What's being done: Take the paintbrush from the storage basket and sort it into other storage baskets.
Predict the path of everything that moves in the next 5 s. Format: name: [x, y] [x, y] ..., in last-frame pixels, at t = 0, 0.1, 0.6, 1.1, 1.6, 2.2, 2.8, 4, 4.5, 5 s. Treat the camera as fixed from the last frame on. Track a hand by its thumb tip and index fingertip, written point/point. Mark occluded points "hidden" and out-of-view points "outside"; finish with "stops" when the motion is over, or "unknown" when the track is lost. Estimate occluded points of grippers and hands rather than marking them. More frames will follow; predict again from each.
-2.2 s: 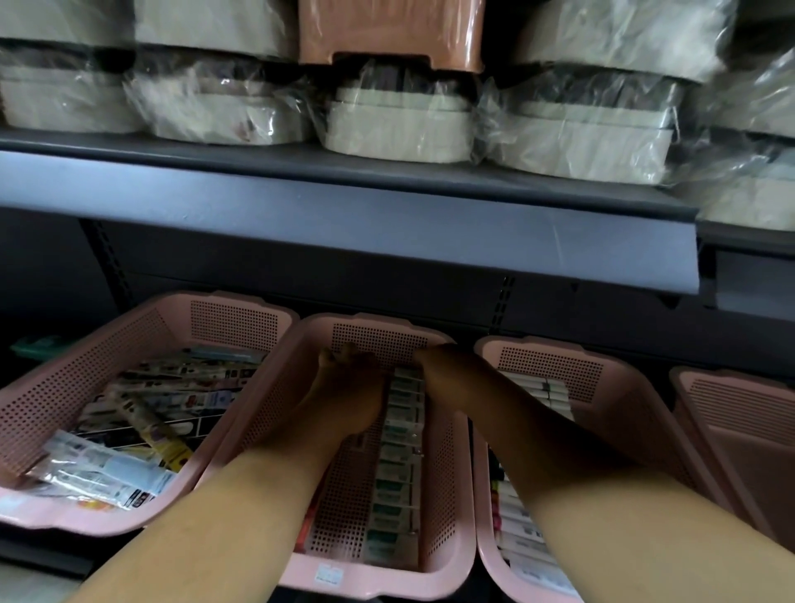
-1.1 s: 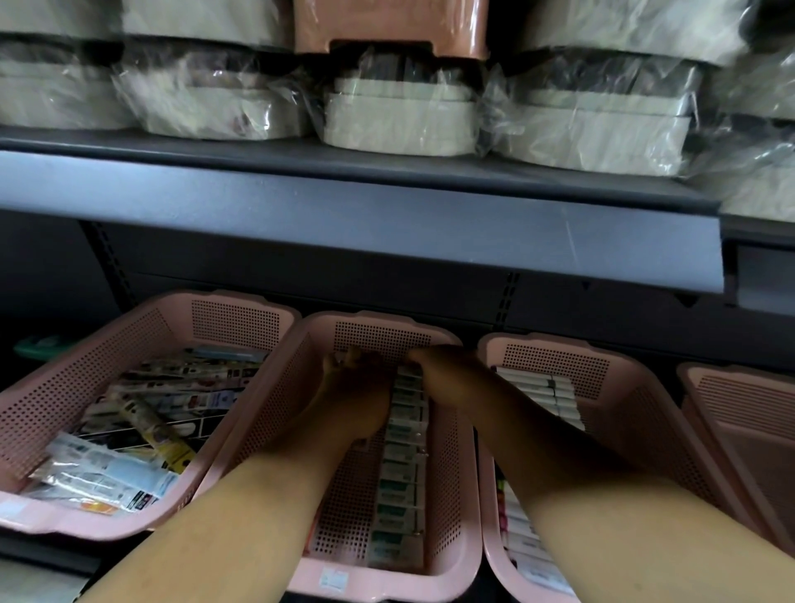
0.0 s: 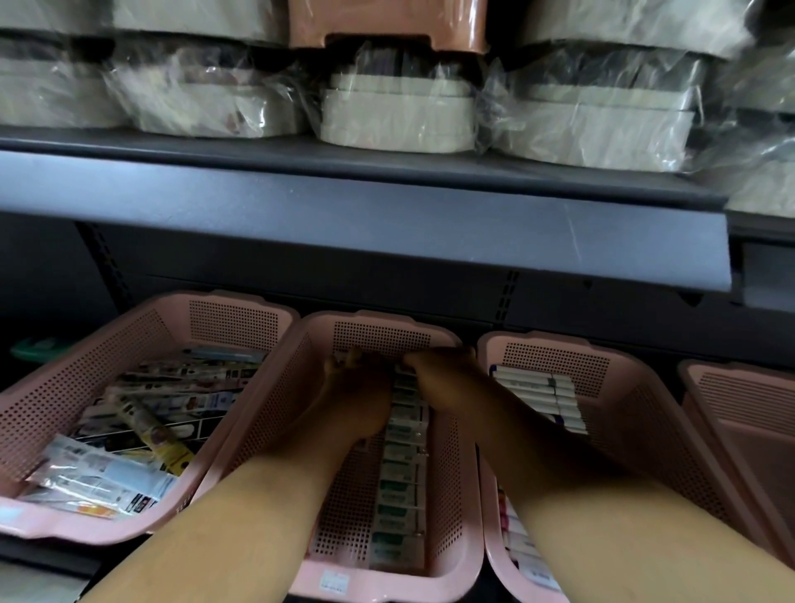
left hand: [407, 392]/[399, 367] [405, 392]/[399, 365] [408, 391]/[401, 361] [411, 392]/[404, 368] [405, 411]/[398, 384] [406, 413]/[396, 387] [404, 409]/[391, 409] [375, 538]/[373, 488] [372, 536]/[375, 484] [314, 441]/[317, 441]
right hand: [416, 370]/[408, 363] [408, 380]/[412, 371] [421, 368]/[410, 367] [419, 374]/[410, 369] [419, 369]/[417, 371] [419, 374]/[414, 368] [435, 383]/[434, 389] [421, 499]/[418, 494] [418, 509]/[410, 486] [409, 439]/[402, 446]

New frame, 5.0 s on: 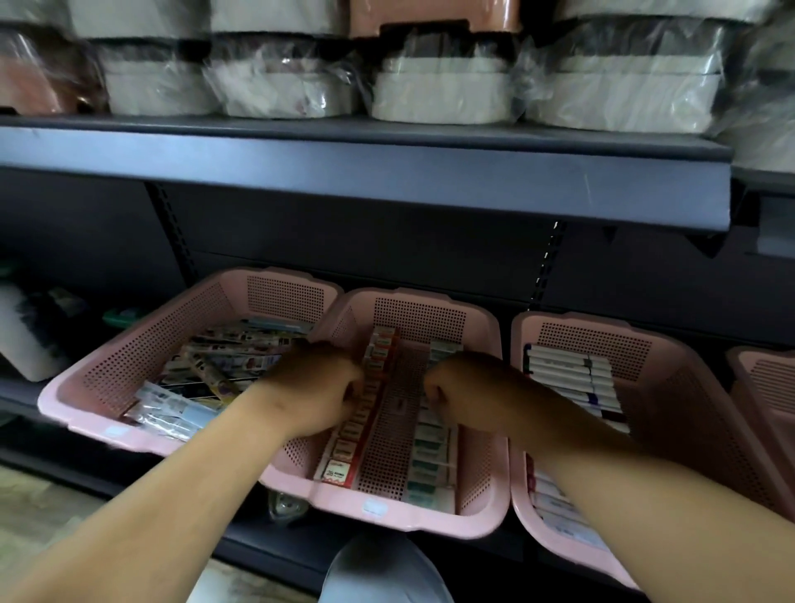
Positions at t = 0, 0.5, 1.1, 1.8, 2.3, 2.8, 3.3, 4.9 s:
left hand: [355, 397]/[357, 399] [342, 369]/[360, 359] [368, 361]/[358, 345] [367, 355]/[351, 341] [365, 362]/[356, 352] [344, 385]/[354, 350] [350, 422]/[344, 398] unknown
right hand: [441, 403]/[435, 408] [403, 370]/[399, 381] [394, 319]/[390, 321] [392, 324]/[382, 325] [403, 331]/[398, 340] [404, 403]/[393, 412] [386, 414]/[375, 424] [239, 378]/[225, 358]

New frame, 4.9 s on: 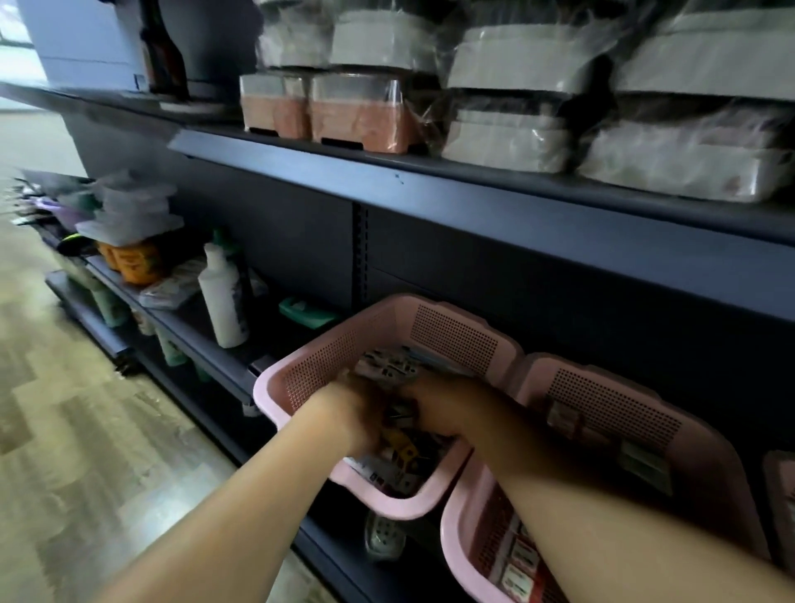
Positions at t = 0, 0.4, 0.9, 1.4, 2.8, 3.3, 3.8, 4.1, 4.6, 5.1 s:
yellow packaged pen: [400, 441] [400, 441] [400, 434] [400, 428] [408, 434] [408, 434] [408, 434] [408, 434] [383, 419] [386, 424]
light blue and clear pen packet: hidden hidden hidden [365, 443] [365, 443] [365, 443] [366, 458] [366, 466] [371, 461] [367, 459]
black pen packet: [407, 429] [407, 429] [407, 429] hidden [401, 401] [410, 409] [383, 388] [386, 396] hidden hidden

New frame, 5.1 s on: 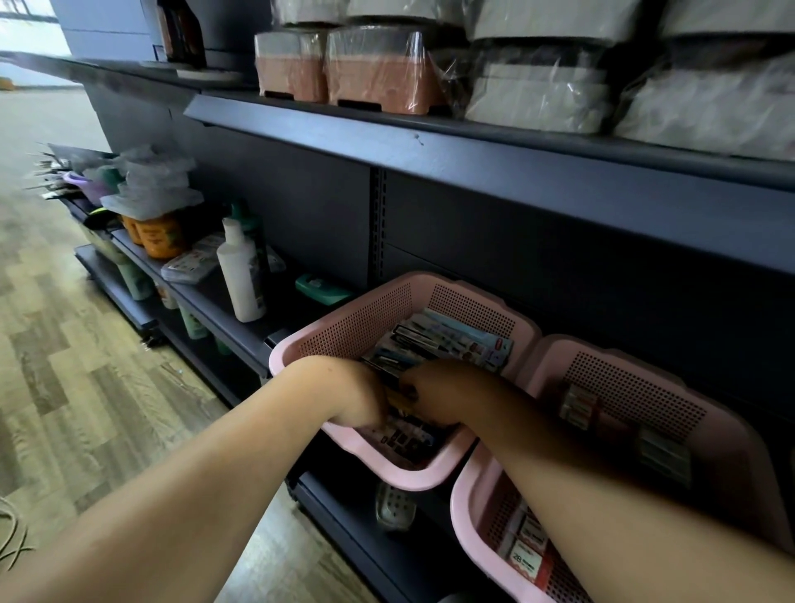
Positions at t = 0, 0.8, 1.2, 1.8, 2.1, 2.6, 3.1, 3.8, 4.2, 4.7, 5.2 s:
yellow packaged pen: [400, 400] [420, 410] [420, 410] [417, 420] [409, 422] [404, 416] stops
bunch of white printed pen packets: [421, 342] [417, 339] [413, 344] [411, 349] [409, 352] [438, 359] stops
left hand: [373, 415]/[362, 416] [394, 404]/[391, 383] unknown
right hand: [410, 398]/[407, 394] [432, 376]/[432, 377] [432, 381]/[435, 379] [429, 382]/[439, 366] [436, 399]/[431, 381] [489, 367]/[483, 357] [702, 473]/[694, 477] [597, 486]/[588, 485] [608, 496]/[587, 497] [596, 521]/[563, 512] [589, 533]/[559, 526]

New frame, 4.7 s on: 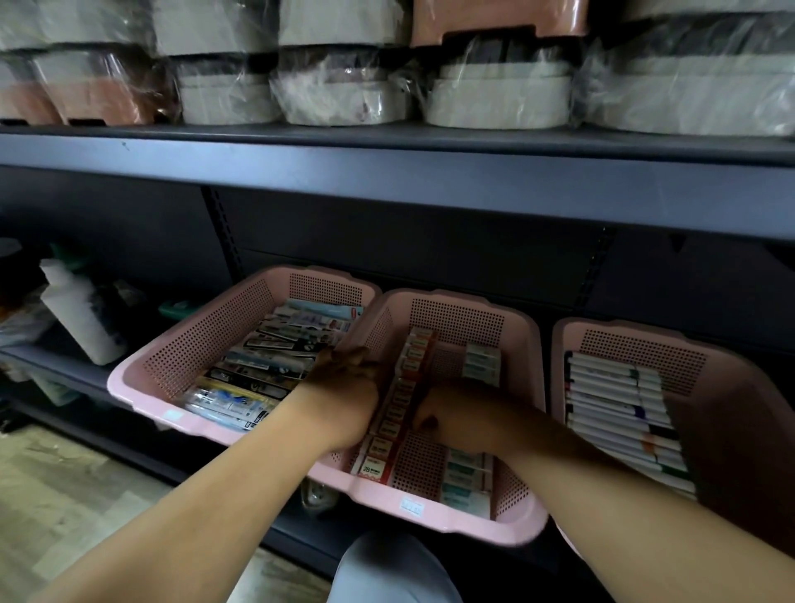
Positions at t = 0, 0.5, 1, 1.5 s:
left hand: [359, 402]/[380, 386] [364, 441]/[363, 416] [364, 462]/[360, 425] [464, 420]/[470, 386]
right hand: [426, 421]/[406, 425] [422, 432]/[405, 436] [423, 435]/[410, 440] [507, 397]/[483, 373]

